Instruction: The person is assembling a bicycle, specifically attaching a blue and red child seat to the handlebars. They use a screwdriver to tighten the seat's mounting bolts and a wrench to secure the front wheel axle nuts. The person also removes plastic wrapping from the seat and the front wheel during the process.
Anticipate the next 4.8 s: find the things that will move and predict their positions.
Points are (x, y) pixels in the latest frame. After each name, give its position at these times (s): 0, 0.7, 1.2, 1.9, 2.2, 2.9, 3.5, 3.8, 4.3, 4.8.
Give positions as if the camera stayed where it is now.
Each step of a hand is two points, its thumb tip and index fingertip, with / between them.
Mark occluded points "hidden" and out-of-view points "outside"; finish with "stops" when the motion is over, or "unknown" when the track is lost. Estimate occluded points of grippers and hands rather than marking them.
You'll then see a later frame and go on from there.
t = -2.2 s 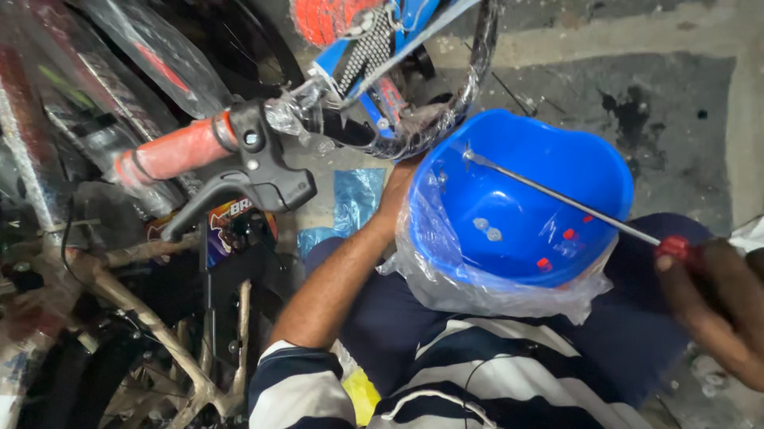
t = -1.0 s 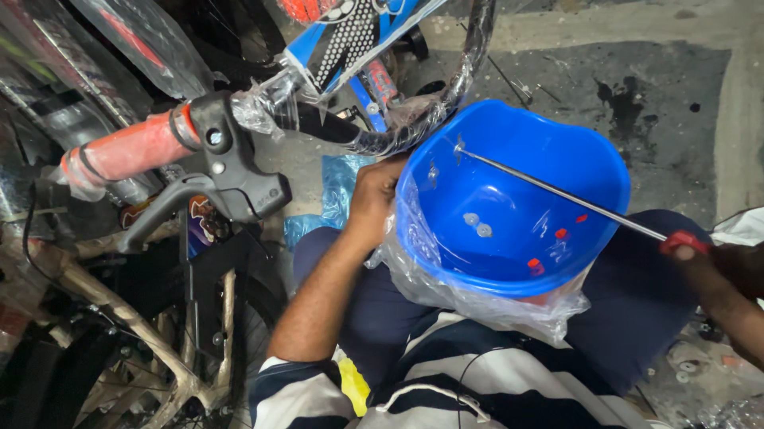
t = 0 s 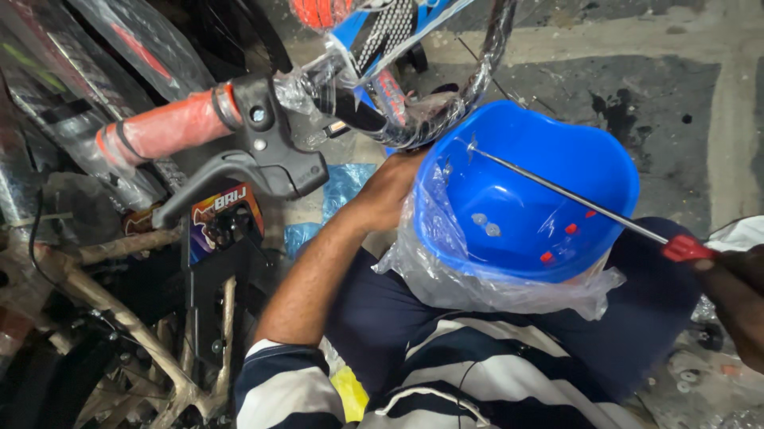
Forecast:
red-handled screwdriver: (614, 217) (618, 216) (613, 206) (607, 192) (595, 201) (610, 198) (619, 217) (616, 211) (616, 217) (618, 225)
left hand: (443, 194)/(457, 153) (433, 190)/(445, 145) (427, 188)/(434, 167) (360, 169)/(364, 159) (370, 167)/(373, 153) (413, 149)/(411, 142) (412, 170)/(412, 163) (388, 161)/(407, 158) (406, 176)/(419, 177) (386, 169)/(403, 165)
right hand: (698, 282)/(691, 261) (680, 250)/(680, 221) (677, 263)/(660, 224) (666, 246)/(663, 212) (650, 253)/(647, 218) (688, 244)/(677, 220) (693, 272)/(676, 238) (682, 278)/(672, 235) (677, 270)/(678, 247) (664, 279)/(661, 242)

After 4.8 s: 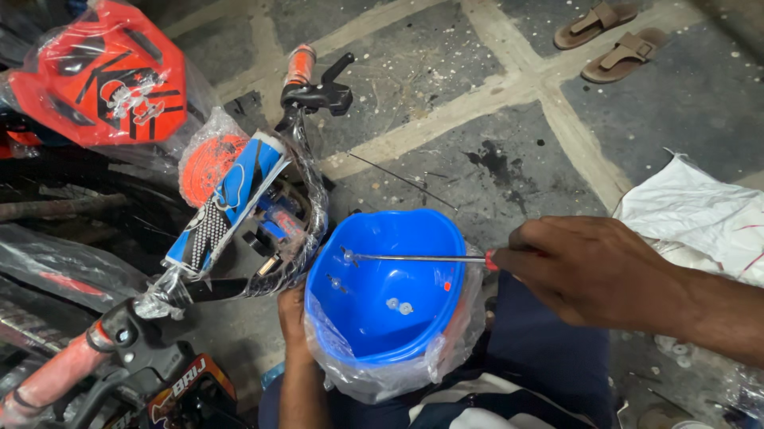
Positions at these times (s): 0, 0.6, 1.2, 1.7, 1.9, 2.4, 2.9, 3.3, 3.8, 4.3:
red-handled screwdriver: (466, 259) (464, 260) (463, 257) (461, 258) (459, 257) (461, 263) (493, 247) (538, 216) (539, 217) (527, 221)
small metal wrench: hidden hidden hidden hidden hidden hidden (310, 312) (307, 321) (314, 299) (320, 281)
left hand: (312, 282)/(326, 270) (320, 287)/(328, 265) (323, 282)/(330, 267) (331, 280)/(328, 258) (326, 272)/(329, 261) (320, 278)/(327, 263) (323, 288)/(323, 275) (320, 295)/(318, 275) (331, 276)/(342, 257) (332, 269)/(348, 248)
right hand: (521, 284)/(497, 258) (525, 287)/(500, 263) (532, 288)/(509, 263) (539, 293)/(513, 267) (531, 291)/(512, 268) (529, 297)/(505, 271) (579, 276)/(547, 253) (615, 224)/(611, 214) (608, 232)/(609, 231) (600, 233)/(599, 231)

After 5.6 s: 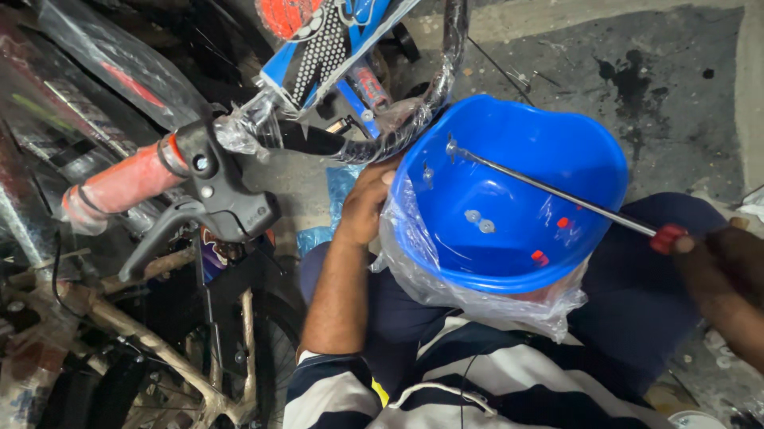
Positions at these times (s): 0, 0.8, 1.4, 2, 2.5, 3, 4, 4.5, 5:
red-handled screwdriver: (603, 212) (603, 217) (605, 216) (601, 215) (603, 213) (608, 211) (615, 205) (670, 208) hidden
small metal wrench: hidden hidden hidden (382, 184) (385, 185) (387, 187) (384, 187) (338, 263) (290, 341)
left hand: (396, 181)/(414, 165) (377, 213)/(416, 164) (395, 177)/(411, 167) (408, 178)/(418, 160) (404, 180)/(423, 160) (405, 181)/(424, 160) (407, 178)/(425, 165) (398, 187)/(409, 177) (290, 300)/(280, 278)
right hand: (671, 261)/(668, 264) (673, 277)/(670, 255) (686, 242)/(684, 260) (677, 249)/(681, 263) (669, 248)/(690, 271) (671, 228)/(676, 260) (681, 242)/(698, 259) (654, 245)/(675, 209) (633, 264)/(647, 256)

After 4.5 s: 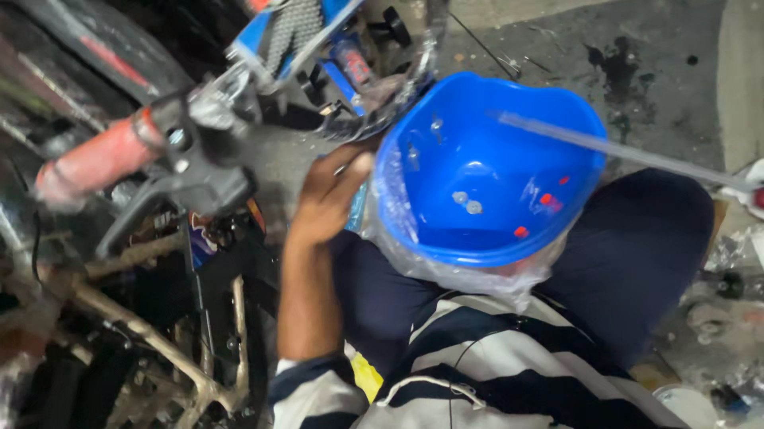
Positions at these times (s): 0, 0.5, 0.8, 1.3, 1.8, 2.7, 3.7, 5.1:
red-handled screwdriver: (657, 160) hidden hidden hidden (567, 250) (567, 250) hidden hidden
clear plastic basket wrapping: (454, 272) (454, 272) (454, 272) (454, 272) (454, 272) (454, 272) (454, 272) (394, 189)
small metal wrench: (295, 261) (258, 335) hidden hidden hidden hidden (318, 421) (318, 421)
clear water bottle with white logo: hidden (732, 232) (732, 232) (732, 232) (732, 232) hidden (399, 80) (318, 186)
left hand: (366, 162)/(379, 150) (263, 291)/(252, 268) (478, 398)/(496, 339) (536, 332)/(534, 275) (463, 254)/(450, 231) (408, 266)/(404, 246) (227, 332)/(191, 301) (251, 281)/(225, 192)
right hand: (640, 200)/(661, 160) (622, 220)/(637, 210) (700, 203)/(701, 201) (622, 257)/(620, 244) (548, 254)/(546, 253) (629, 244)/(642, 232) (481, 229)/(435, 172) (497, 40)/(455, 22)

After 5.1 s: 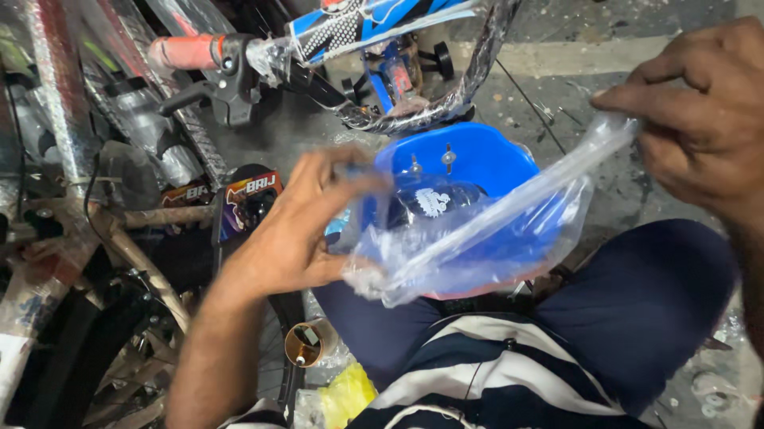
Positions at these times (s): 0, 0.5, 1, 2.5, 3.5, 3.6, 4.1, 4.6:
clear plastic basket wrapping: (489, 226) (451, 190) (439, 191) (457, 199) (473, 195) (478, 201) (479, 212) (531, 195)
left hand: (374, 272)/(380, 184) (315, 188)/(320, 175) (308, 187)/(312, 180) (341, 208)/(340, 199) (304, 165)/(318, 173) (302, 160)/(318, 167) (316, 187)/(324, 172) (404, 238)/(405, 159)
right hand: (646, 125)/(618, 101) (592, 174)/(555, 116) (526, 155)/(517, 142) (535, 175)/(539, 156) (497, 140)/(483, 121) (486, 146)/(466, 128) (461, 124)/(466, 114) (448, 112)/(456, 90)

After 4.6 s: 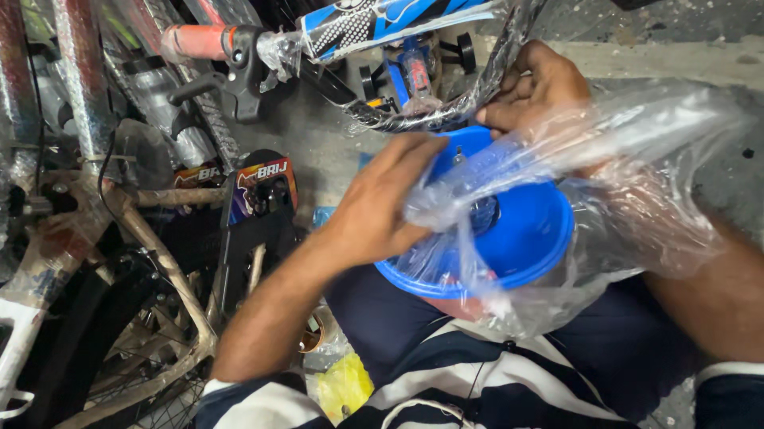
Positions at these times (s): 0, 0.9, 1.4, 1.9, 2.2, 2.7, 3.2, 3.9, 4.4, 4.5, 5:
clear plastic basket wrapping: (561, 197) (527, 236) (496, 215) (479, 208) (495, 208) (505, 205) (502, 199) (535, 191) (581, 202) (583, 201) (509, 201)
left hand: (429, 224)/(441, 144) (436, 184)/(466, 158) (456, 195)/(474, 176) (471, 195)/(484, 181) (495, 182)/(501, 175) (487, 176)/(493, 169) (495, 215)/(503, 154) (497, 221)/(496, 153) (504, 251)/(504, 216) (515, 252)/(508, 231) (474, 232)/(503, 214)
right hand: (484, 105)/(495, 83) (637, 246)/(616, 206) (523, 138)/(509, 114) (512, 123)/(502, 86) (551, 195)/(575, 177) (571, 160)/(579, 148) (545, 126)/(559, 113) (571, 83)/(581, 57) (734, 33)/(719, 33) (732, 32)/(720, 28) (487, 51)/(465, 56)

